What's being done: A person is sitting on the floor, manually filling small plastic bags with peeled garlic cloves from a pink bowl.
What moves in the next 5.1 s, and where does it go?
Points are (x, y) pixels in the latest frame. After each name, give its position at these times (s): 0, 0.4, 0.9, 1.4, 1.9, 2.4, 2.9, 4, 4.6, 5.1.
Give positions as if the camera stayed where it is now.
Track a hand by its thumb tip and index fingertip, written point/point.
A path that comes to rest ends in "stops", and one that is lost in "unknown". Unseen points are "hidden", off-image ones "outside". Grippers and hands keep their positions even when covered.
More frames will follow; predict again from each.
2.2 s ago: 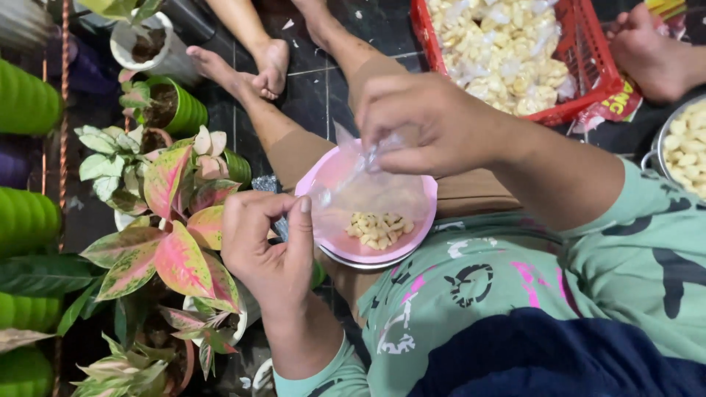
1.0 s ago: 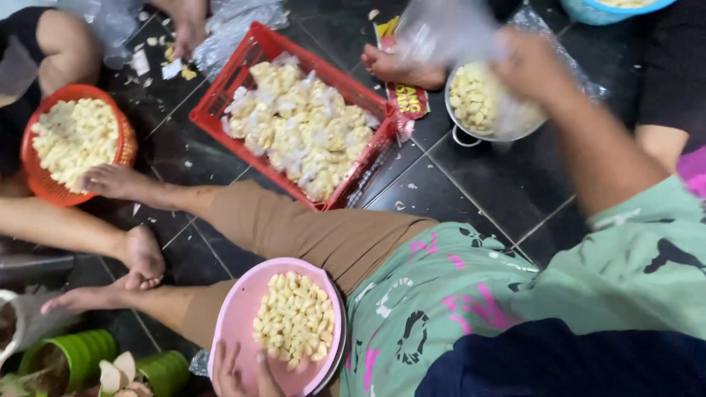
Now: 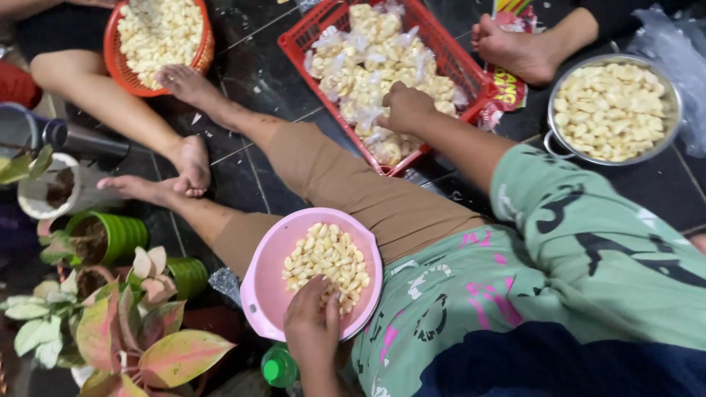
clear plastic garlic bags: (388, 119) (394, 107) (342, 271) (346, 243) (291, 290) (304, 291) (315, 293) (298, 308) (315, 283) (319, 290)
small bag of garlic: hidden hidden hidden hidden (411, 115) (319, 208) (349, 233) hidden hidden hidden
small bag of garlic: hidden hidden hidden hidden hidden hidden hidden (371, 145) (347, 278) (341, 287)
left hand: (334, 295)/(326, 281) (332, 298)/(329, 287) (353, 274)/(340, 262) (360, 278)/(338, 258) (290, 290)/(302, 290) (319, 283)/(295, 261) (330, 286)/(303, 267) (300, 283)/(312, 290) (321, 265)/(315, 261) (338, 269)/(323, 258)
right hand: (376, 120)/(387, 108) (387, 100)/(393, 108) (350, 270)/(350, 263) (345, 194)/(339, 191) (404, 102)/(404, 103) (341, 211)/(333, 207) (318, 282)/(305, 276) (370, 137)/(366, 135) (325, 264)/(328, 264) (310, 258)/(308, 266)

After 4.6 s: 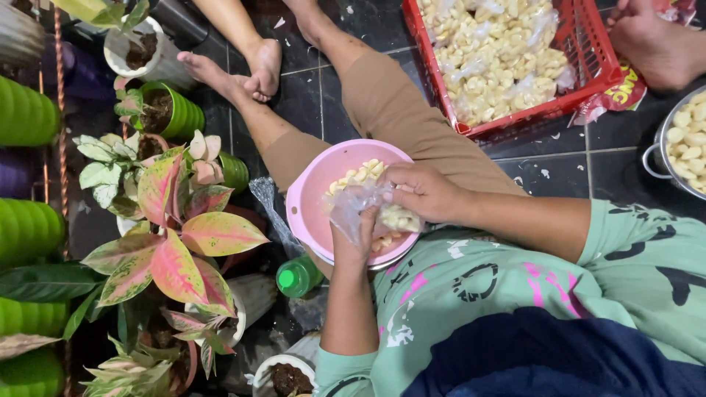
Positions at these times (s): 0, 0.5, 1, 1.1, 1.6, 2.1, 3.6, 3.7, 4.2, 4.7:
clear plastic garlic bags: (366, 210) (370, 217) (343, 231) (327, 220) (301, 231) (322, 226) (362, 196) (364, 203) (393, 187) (347, 198)
small bag of garlic: hidden hidden hidden hidden (463, 80) (422, 94) hidden hidden hidden hidden
left hand: (379, 194)/(372, 190) (391, 206)/(378, 191) (358, 206)/(344, 184) (352, 209)/(338, 183) (285, 224)/(301, 189) (334, 201)/(317, 194) (384, 191)/(387, 186) (386, 180)/(370, 166) (366, 239)/(350, 161) (373, 256)/(337, 189)
right hand: (385, 194)/(386, 196) (380, 179)/(374, 186) (360, 218)/(367, 216) (376, 185)/(364, 185) (468, 81)/(455, 66) (433, 85)/(428, 82) (366, 219)/(350, 202) (365, 204)/(354, 193) (378, 142)/(382, 165) (344, 152)/(348, 176)

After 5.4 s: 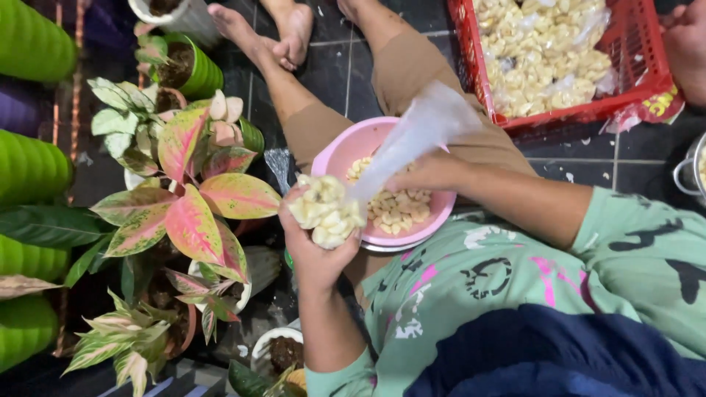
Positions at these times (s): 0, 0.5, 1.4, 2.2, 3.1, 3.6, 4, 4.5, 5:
clear plastic garlic bags: (347, 198) (373, 199) (385, 192) (413, 190) (393, 193) (387, 187) (391, 193) (388, 187) (373, 191)
left hand: (363, 231)/(305, 188) (375, 237)/(344, 191) (390, 226)/(386, 159) (412, 215)/(397, 149) (389, 211)/(387, 210) (356, 199)/(363, 201) (349, 195)/(357, 197) (387, 209)/(365, 176) (354, 206)/(311, 174)
right hand: (383, 177)/(383, 151) (416, 149)/(413, 134) (410, 208)/(397, 169) (419, 170)/(410, 160) (394, 161)/(372, 154) (389, 166)/(390, 145) (389, 178)/(378, 177) (388, 161)/(392, 162) (382, 207)/(354, 164)

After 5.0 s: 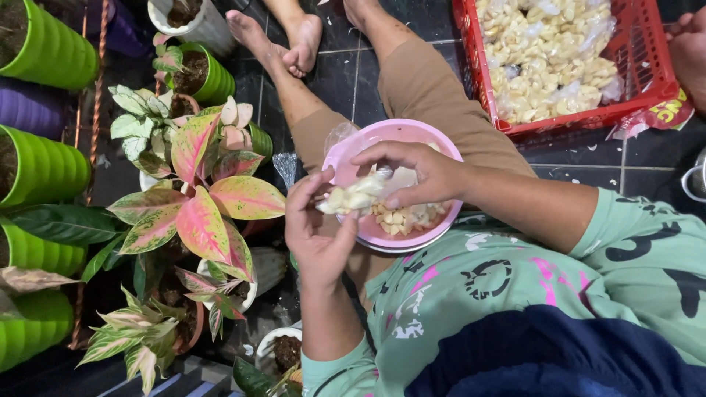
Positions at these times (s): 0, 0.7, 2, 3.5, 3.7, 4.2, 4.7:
clear plastic garlic bags: (373, 193) (367, 194) (375, 198) (375, 212) (385, 205) (371, 199) (360, 199)
left hand: (355, 207)/(313, 177) (342, 194)/(337, 191) (302, 216)/(302, 215) (343, 227)/(342, 223) (369, 229)/(369, 225) (372, 199)/(358, 183) (356, 190)/(353, 191)
right hand: (382, 208)/(355, 167) (361, 190)/(359, 173) (437, 182)/(417, 170) (389, 198)/(389, 200) (382, 180)/(386, 184) (378, 194)/(384, 190) (361, 189)/(357, 179)

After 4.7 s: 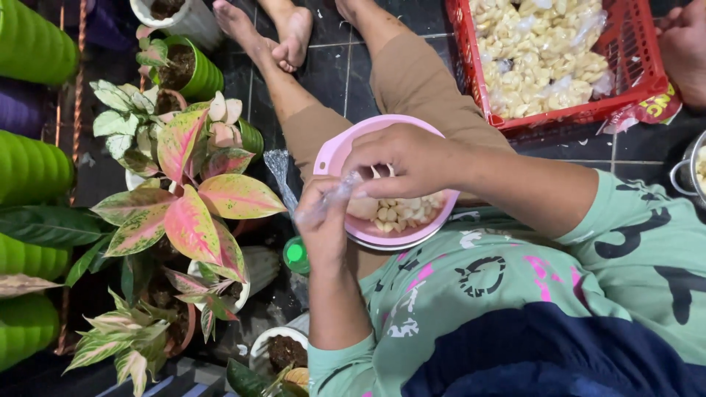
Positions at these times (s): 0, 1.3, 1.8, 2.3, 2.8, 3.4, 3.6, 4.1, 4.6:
clear plastic garlic bags: (353, 196) (350, 197) (353, 205) (352, 209) (341, 203) (354, 205) (346, 206) (365, 208) (372, 199)
left hand: (349, 188)/(346, 188) (329, 193)/(321, 191) (366, 195)/(357, 195) (368, 193)/(361, 198) (354, 194)/(343, 186) (351, 207)/(353, 206) (323, 208)/(339, 214) (383, 229)/(368, 227) (386, 202)/(374, 207)
right hand: (354, 187)/(350, 177) (406, 202)/(404, 199) (390, 197)/(387, 192) (394, 200)/(388, 196) (389, 202)/(385, 205) (417, 138)/(414, 125) (436, 143)/(425, 128) (414, 163)/(419, 164) (410, 170)/(423, 169)

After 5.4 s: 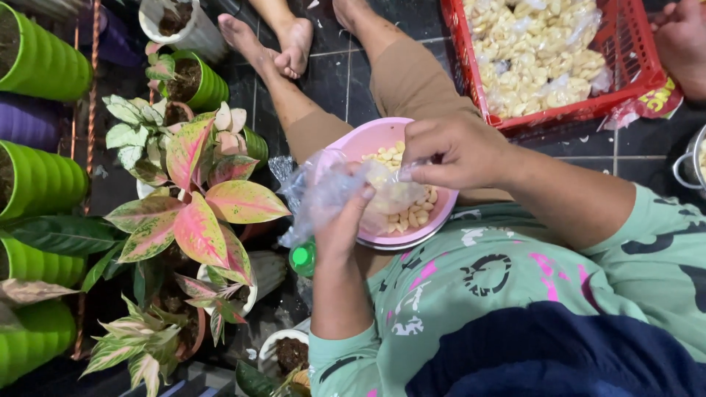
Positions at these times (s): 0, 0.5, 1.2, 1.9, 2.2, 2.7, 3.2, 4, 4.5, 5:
clear plastic garlic bags: (355, 193) (359, 175) (399, 120) outside outside stops
small bag of garlic: hidden hidden hidden hidden hidden hidden (556, 15) (551, 27) (426, 149) (394, 188)
left hand: (376, 191)/(357, 172) (397, 175)/(373, 172) (382, 194)/(381, 178) (381, 203)/(381, 200) (387, 205)/(384, 199) (390, 196)/(388, 197) (389, 204)/(388, 204) (397, 198)/(396, 200) (391, 201)/(361, 165) (433, 218)/(423, 200)
right hand: (406, 178)/(406, 178) (392, 175)/(367, 126) (396, 139)/(397, 114) outside outside outside (550, 10)/outside (531, 45)/(531, 43) (441, 148)/(443, 136) (519, 20)/outside

